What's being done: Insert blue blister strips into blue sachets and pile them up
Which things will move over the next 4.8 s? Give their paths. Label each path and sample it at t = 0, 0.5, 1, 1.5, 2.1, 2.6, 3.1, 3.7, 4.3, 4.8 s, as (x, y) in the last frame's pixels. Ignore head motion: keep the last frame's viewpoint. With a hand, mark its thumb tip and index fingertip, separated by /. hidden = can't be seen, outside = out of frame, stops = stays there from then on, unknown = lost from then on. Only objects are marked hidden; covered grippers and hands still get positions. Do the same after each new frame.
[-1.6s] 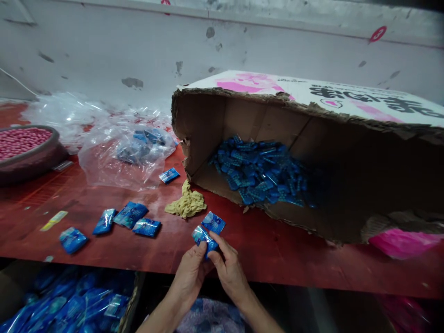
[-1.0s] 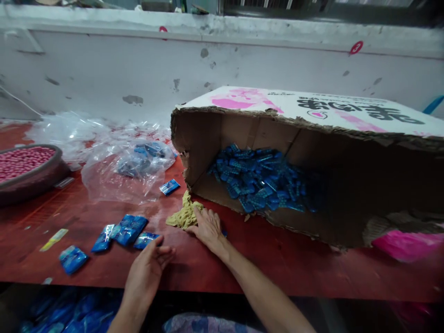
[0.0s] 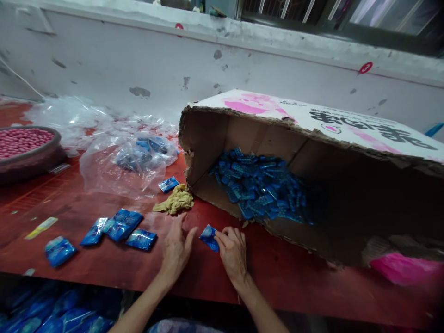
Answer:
blue sachet: hidden (207, 244) (211, 242) (208, 248) (203, 247) (203, 246) (201, 249) (199, 250) stops
blue blister strip: hidden hidden hidden hidden (239, 212) (225, 249) (223, 254) (220, 253) (219, 258) (221, 254)
left hand: (195, 226)/(189, 211) (209, 246)/(209, 245) (213, 244)/(213, 249) (204, 247)/(202, 253) (198, 249)/(197, 252) (197, 247)/(199, 253) (196, 247)/(198, 252) (196, 245)/(198, 251) (195, 245)/(196, 248) (192, 244)/(193, 253)
right hand: (218, 236)/(214, 234) (213, 242)/(209, 245) (217, 240)/(212, 250) (241, 211)/(240, 208) (242, 218)/(239, 208) (229, 253)/(227, 245) (228, 256)/(223, 252) (227, 261)/(219, 259) (228, 257)/(223, 254) (231, 252)/(228, 248)

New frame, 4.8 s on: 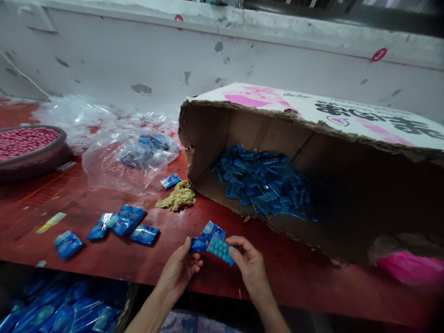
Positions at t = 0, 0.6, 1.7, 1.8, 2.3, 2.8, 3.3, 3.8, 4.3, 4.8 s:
blue sachet: (198, 244) (197, 244) (200, 246) (200, 246) (201, 244) (206, 253) (207, 250) (207, 249) (197, 244) (147, 222)
blue blister strip: (221, 250) (217, 251) (216, 255) (216, 256) (210, 259) hidden hidden hidden hidden hidden
left hand: (193, 239)/(195, 248) (194, 238)/(196, 241) (196, 238)/(198, 242) (197, 239)/(199, 243) (204, 241)/(206, 243) (205, 252)/(216, 245) (205, 248)/(214, 247) (212, 250)/(216, 248) (201, 243)/(206, 243) (174, 234)/(177, 230)
right hand: (231, 248)/(228, 244) (226, 257)/(220, 255) (224, 256)/(220, 257) (223, 258)/(219, 258) (212, 262)/(211, 252) (217, 267)/(214, 235) (218, 258)/(214, 242) (218, 255)/(218, 244) (214, 255)/(213, 241) (223, 232)/(217, 232)

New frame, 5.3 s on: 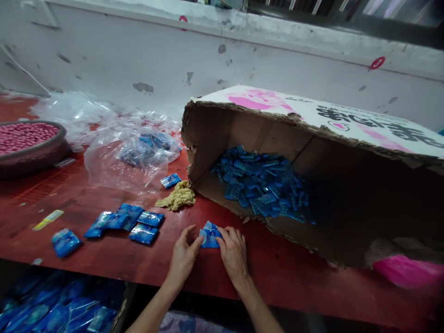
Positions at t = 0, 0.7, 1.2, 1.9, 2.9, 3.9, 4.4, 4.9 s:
blue sachet: (144, 234) (134, 234) (141, 238) stops
left hand: (205, 239)/(199, 227) (161, 228)/(161, 220) (195, 244)/(196, 235) (205, 242)/(205, 235) (210, 239)/(208, 249) (213, 238)/(210, 242) (215, 237)/(214, 244) (206, 235)/(204, 239)
right hand: (220, 237)/(217, 230) (188, 201)/(187, 197) (221, 236)/(216, 237) (219, 246)/(215, 250) (214, 237)/(211, 242) (220, 236)/(219, 246) (225, 233)/(227, 246) (221, 230)/(214, 228)

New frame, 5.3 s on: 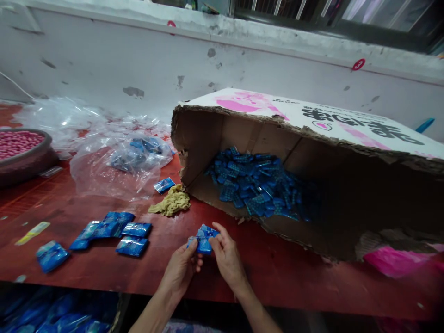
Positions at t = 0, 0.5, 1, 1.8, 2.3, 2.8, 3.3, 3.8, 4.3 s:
blue sachet: (201, 244) (198, 244) (198, 242) (196, 243) (196, 246) (198, 252) (201, 252) (129, 260) (129, 260)
blue blister strip: hidden (253, 209) (217, 243) (214, 251) (208, 257) (204, 268) hidden hidden hidden
left hand: (200, 239)/(200, 246) (192, 243)/(194, 248) (192, 242)/(194, 247) (194, 241)/(198, 245) (197, 245)/(201, 244) (198, 251)/(208, 247) (203, 251)/(210, 253) (151, 243)/(164, 237) (204, 245)/(205, 247)
right hand: (214, 235)/(213, 222) (255, 215)/(255, 207) (220, 251)/(217, 237) (214, 259)/(208, 244) (210, 261)/(210, 240) (200, 281)/(206, 238) (201, 267)/(208, 238) (216, 238)/(212, 237) (211, 246)/(212, 230)

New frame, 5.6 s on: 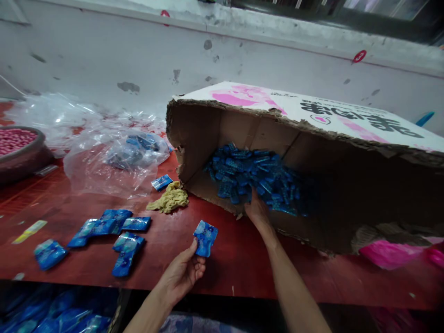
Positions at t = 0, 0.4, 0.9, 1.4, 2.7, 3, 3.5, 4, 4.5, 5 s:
blue sachet: (104, 225) (104, 225) (104, 225) (104, 225) (104, 225) (104, 225) (104, 225) (104, 225) (104, 225) (77, 222)
blue sachet: (136, 224) (136, 224) (136, 224) (136, 224) (136, 224) (136, 224) (136, 224) (136, 224) (136, 224) (122, 223)
blue sachet: (126, 258) (126, 258) (126, 258) (126, 258) (126, 258) (126, 258) (126, 258) (126, 258) (126, 258) (79, 271)
blue sachet: (203, 243) (204, 244) (201, 246) (201, 246) (201, 250) (203, 254) (205, 256) (126, 227) (126, 227) (103, 217)
blue sachet: (128, 241) (128, 241) (128, 241) (128, 241) (128, 241) (128, 241) (128, 241) (128, 241) (128, 241) (96, 244)
blue sachet: (83, 234) (83, 234) (83, 234) (83, 234) (83, 234) (83, 234) (83, 234) (83, 234) (83, 234) (69, 237)
blue sachet: (121, 217) (121, 217) (121, 217) (121, 217) (121, 217) (121, 217) (121, 217) (121, 217) (121, 217) (96, 210)
blue blister strip: (248, 195) (226, 239) (224, 245) (223, 248) (206, 262) (206, 274) hidden hidden hidden hidden
left hand: (199, 242)/(200, 250) (199, 241)/(202, 251) (198, 242)/(202, 252) (195, 242)/(199, 250) (200, 248)/(208, 243) (201, 256)/(211, 250) (204, 255)/(209, 256) (131, 242)/(150, 234) (191, 239)/(190, 235) (146, 231)/(145, 222)
right hand: (247, 204)/(252, 187) (228, 239)/(229, 222) (223, 249)/(230, 231) (222, 254)/(234, 239) (204, 275)/(210, 247) (202, 291)/(207, 238) (203, 272)/(207, 240) (214, 235)/(211, 229) stops

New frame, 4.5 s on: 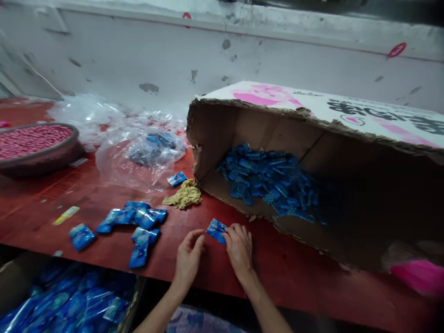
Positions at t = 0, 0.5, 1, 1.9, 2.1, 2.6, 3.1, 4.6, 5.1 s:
blue sachet: (126, 215) (106, 210) (105, 207) (105, 207) (105, 207) (105, 207) (105, 207) hidden hidden
blue sachet: (157, 216) (143, 214) (139, 216) stops
blue sachet: (140, 251) (108, 254) (111, 249) (111, 249) (111, 249) (111, 249) (111, 249) hidden hidden
blue sachet: (144, 219) (127, 208) (126, 206) (126, 206) (126, 206) (126, 206) (126, 206) hidden hidden
blue sachet: hidden hidden (216, 232) (212, 245) (214, 237) (216, 237) (206, 228) (210, 223) (211, 224)
blue sachet: (145, 235) (121, 231) (124, 231) (124, 231) (124, 231) (124, 231) (124, 231) hidden hidden
blue sachet: (109, 221) (100, 223) (103, 221) (103, 221) (103, 221) (103, 221) (103, 221) hidden hidden
blue sachet: (139, 206) (121, 201) (121, 198) (121, 198) (121, 198) (121, 198) (121, 198) hidden hidden
stack of empty blue sachets: (217, 231) (217, 230) (220, 225) (219, 228) (229, 228) (222, 226) stops
bunch of blue blister strips: hidden hidden hidden hidden hidden hidden hidden (289, 215) (278, 230)
left hand: (205, 236)/(203, 232) (163, 224)/(162, 216) (220, 235)/(220, 235) (216, 242)/(213, 249) (218, 235)/(214, 246) (222, 233)/(216, 241) (210, 228)/(209, 227) (214, 223)/(214, 218) (213, 225)/(215, 223)
right hand: (226, 232)/(224, 231) (229, 232)/(225, 230) (224, 236)/(225, 225) (228, 229)/(226, 220) (237, 219)/(233, 213) (236, 194)/(230, 193) (220, 210)/(216, 203) (262, 217)/(257, 210) (273, 193)/(277, 183)

